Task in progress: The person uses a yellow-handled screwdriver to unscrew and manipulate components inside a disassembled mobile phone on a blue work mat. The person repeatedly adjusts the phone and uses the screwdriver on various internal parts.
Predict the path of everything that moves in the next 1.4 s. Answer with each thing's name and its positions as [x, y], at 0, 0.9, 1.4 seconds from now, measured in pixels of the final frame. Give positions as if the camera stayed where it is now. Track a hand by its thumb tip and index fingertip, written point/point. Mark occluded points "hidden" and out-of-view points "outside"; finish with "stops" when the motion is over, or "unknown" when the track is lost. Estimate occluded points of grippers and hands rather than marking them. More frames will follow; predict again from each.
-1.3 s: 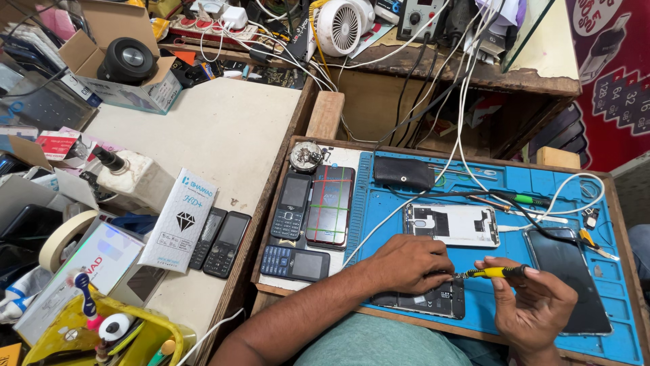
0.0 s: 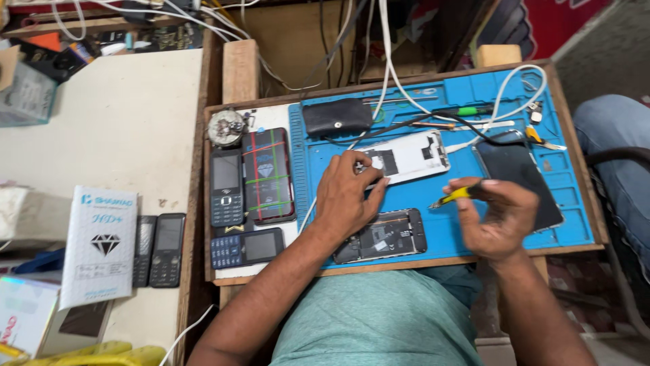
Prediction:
left hand: [385, 182]/[380, 176] [391, 277]/[404, 215] [389, 268]/[399, 213]
right hand: [458, 196]/[485, 184] [494, 179]/[500, 159] [561, 154]/[555, 149]

